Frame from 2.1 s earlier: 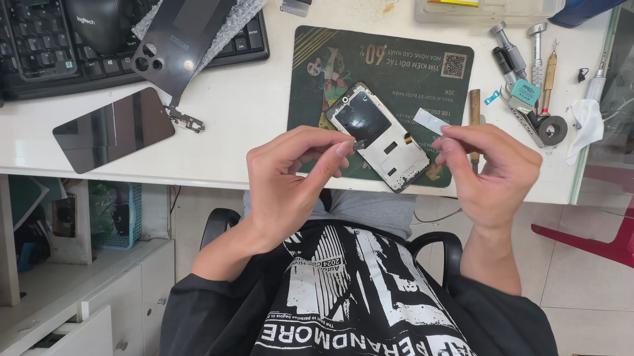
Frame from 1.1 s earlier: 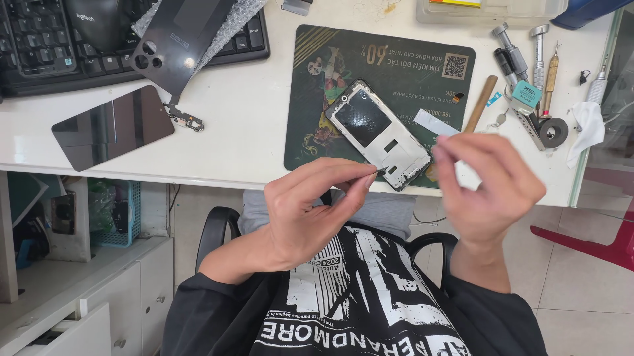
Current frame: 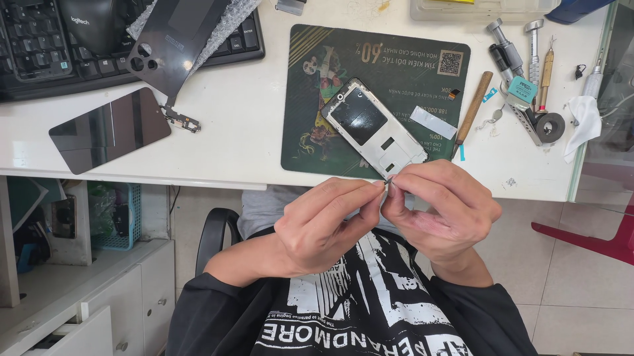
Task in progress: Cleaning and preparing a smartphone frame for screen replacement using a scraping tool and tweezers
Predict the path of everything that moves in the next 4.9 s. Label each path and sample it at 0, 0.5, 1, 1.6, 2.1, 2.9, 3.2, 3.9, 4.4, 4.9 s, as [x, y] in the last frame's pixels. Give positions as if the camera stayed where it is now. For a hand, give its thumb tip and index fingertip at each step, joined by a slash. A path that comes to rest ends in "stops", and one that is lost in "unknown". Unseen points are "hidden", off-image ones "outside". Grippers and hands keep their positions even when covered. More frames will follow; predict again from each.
tiny black mesh strip: [387, 181] [393, 189] [394, 189] [390, 175] [383, 162] [390, 178] [383, 160] [381, 171] [398, 177] [401, 191]
left hand: [377, 189]/[378, 190] [381, 193]/[384, 194] [381, 197]/[386, 189] [377, 170]/[388, 178] [374, 162]/[386, 160] [381, 173]/[389, 175] [376, 157]/[390, 158] [368, 160]/[373, 198] [381, 177]/[392, 201] [390, 194]/[395, 184]
right hand: [395, 172]/[393, 177] [400, 186]/[402, 190] [402, 183]/[406, 185] [395, 178]/[397, 187] [400, 178]/[405, 175] [392, 178]/[394, 186] [392, 198]/[394, 198] [536, 137]/[541, 125] [420, 190]/[418, 174] [405, 193]/[414, 181]

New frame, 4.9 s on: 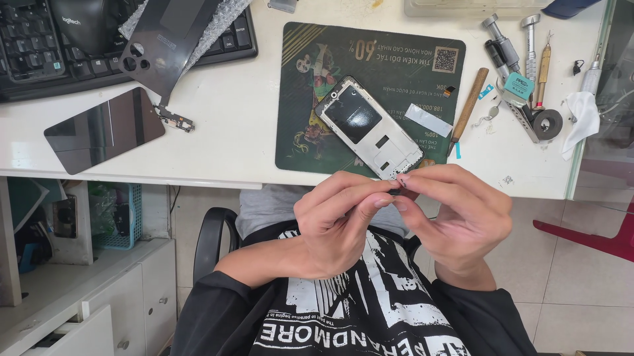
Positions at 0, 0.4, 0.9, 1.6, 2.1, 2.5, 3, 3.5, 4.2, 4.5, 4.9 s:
tiny black mesh strip: [394, 191] [397, 180] [388, 179] [384, 181] [393, 182] [401, 179] [412, 173] [416, 164] [384, 181] [379, 180] [386, 183]
left hand: [383, 195]/[388, 185] [373, 187]/[374, 176] [381, 189]/[383, 179] [382, 187]/[381, 182] [371, 187]/[374, 186] [283, 156]/[307, 190] [192, 135]/[211, 163] [234, 127]/[248, 129] [372, 176]/[373, 188] [368, 179]/[368, 185] [373, 179]/[376, 184]
right hand: [398, 193]/[408, 181] [405, 182]/[412, 179] [397, 175]/[398, 184] [388, 178]/[388, 186] [399, 181]/[407, 184] [405, 184]/[408, 183] [414, 178]/[419, 175] [418, 170]/[422, 167] [400, 174]/[405, 180] [485, 110]/[493, 85] [383, 197]/[394, 171]

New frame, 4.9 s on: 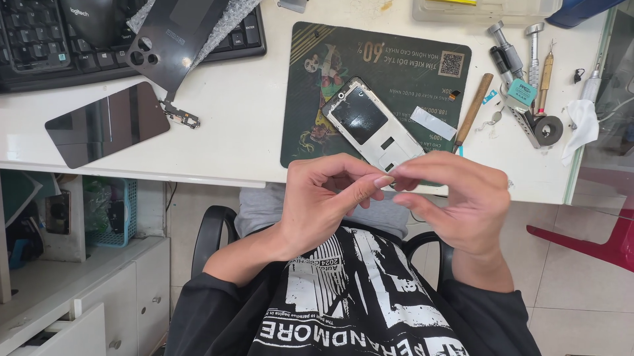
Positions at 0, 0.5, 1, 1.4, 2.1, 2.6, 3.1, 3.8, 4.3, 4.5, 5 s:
smartphone frame: [374, 132] [374, 131] [357, 137] stops
tiny black mesh strip: [394, 183] [403, 123] [360, 100] [348, 103] [351, 105] [348, 108] [345, 90] [336, 85] stops
left hand: [383, 179]/[384, 183] [400, 179]/[389, 145] [355, 197]/[357, 162] [338, 112]/[342, 99] [347, 116]/[356, 102] [340, 108]/[346, 106] [346, 115]/[331, 98] [352, 126]/[334, 93] stops
right hand: [391, 197]/[402, 171] [409, 119]/[412, 110] [370, 103]/[365, 94] [358, 106]/[355, 95] [355, 102]/[351, 94] [354, 105]/[348, 101] [356, 82]/[356, 86] [348, 77]/[346, 81] [353, 75]/[349, 75] [356, 76]/[347, 80] [355, 81]/[345, 83]

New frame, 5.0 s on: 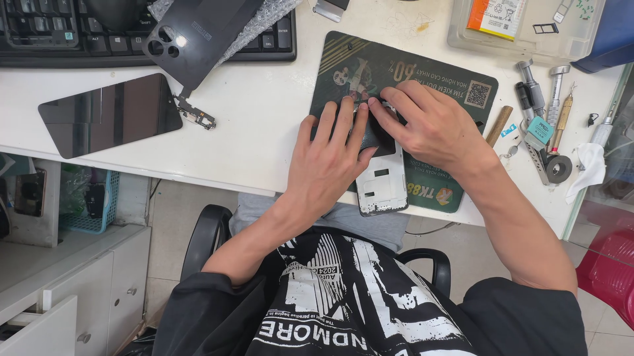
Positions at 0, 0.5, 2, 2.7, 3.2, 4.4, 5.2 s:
smartphone frame: [377, 155] [377, 156] [376, 157] [378, 158] [378, 157] [414, 232] [417, 269]
wooden-handled scraper: [491, 139] [491, 139] [491, 139] [491, 139] [491, 139] [491, 145] [539, 207]
left hand: [371, 143]/[361, 106] [371, 143]/[362, 105] [369, 140]/[361, 109] [356, 132]/[348, 98] [349, 136]/[354, 117] [405, 250]/[421, 243] [419, 287]/[429, 277]
right hand: [387, 102]/[375, 102] [391, 103]/[376, 102] [393, 98]/[380, 94] [425, 109]/[424, 83] [350, 186]/[405, 147] [486, 140]/[502, 132] [518, 206]/[513, 194]

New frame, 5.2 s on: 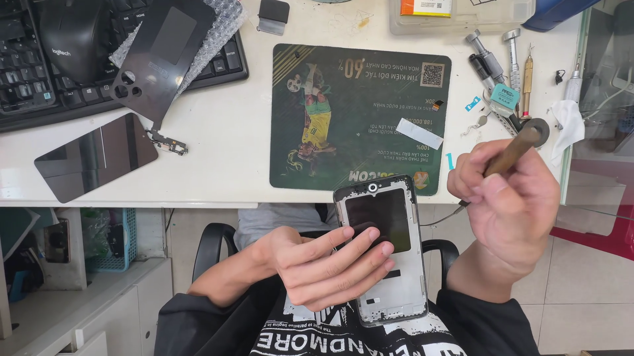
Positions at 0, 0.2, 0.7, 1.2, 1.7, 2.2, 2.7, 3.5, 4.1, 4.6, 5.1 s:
smartphone frame: [382, 251] [386, 256] [387, 254] [371, 212] [357, 191] stops
wooden-handled scraper: [495, 170] [472, 187] [455, 168] [519, 144] [403, 154] [399, 154] [391, 154] [379, 159] [380, 159] [377, 161] [375, 154]
left hand: [382, 268]/[391, 256] [383, 276]/[392, 262] [379, 269]/[390, 258] [367, 214]/[373, 206] [331, 184]/[360, 178] [323, 185]/[358, 169] [323, 191]/[357, 169] [329, 190]/[358, 169] [336, 192]/[359, 169] stops
right hand: [478, 173]/[473, 162] [417, 187]/[421, 174] [408, 167]/[414, 174] [540, 126]/[483, 113] [388, 156]/[389, 144] [383, 158]/[382, 147] [373, 153]/[374, 145] [362, 156]/[359, 153] [362, 154]/[362, 152] [363, 154]/[360, 154] [358, 152]/[356, 150]

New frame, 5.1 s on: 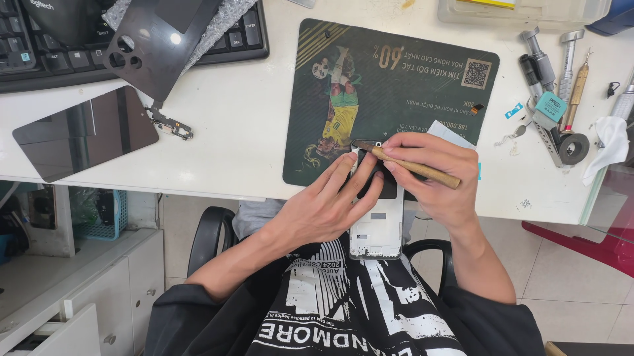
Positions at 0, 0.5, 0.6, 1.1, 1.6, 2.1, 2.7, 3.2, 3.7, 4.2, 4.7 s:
wooden-handled scraper: [408, 164] [411, 170] [409, 170] [413, 141] [414, 154] [412, 148] [410, 165] [412, 135] [452, 172] [453, 177] [444, 182]
left hand: [357, 199]/[384, 174] [357, 199]/[383, 174] [358, 199]/[384, 174] [356, 199]/[379, 176] [355, 199]/[380, 176] [354, 200]/[380, 176] [354, 199]/[381, 175] [352, 199]/[379, 176] [348, 195]/[379, 175] [341, 193]/[382, 173] [343, 194]/[384, 175]
right hand: [387, 158]/[386, 157] [390, 161]/[389, 158] [387, 160]/[385, 159] [392, 153]/[391, 139] [393, 158]/[394, 146] [390, 155]/[390, 142] [391, 162]/[392, 154] [391, 148]/[389, 133] [427, 169]/[435, 158] [431, 167]/[434, 161] [425, 167]/[425, 163]

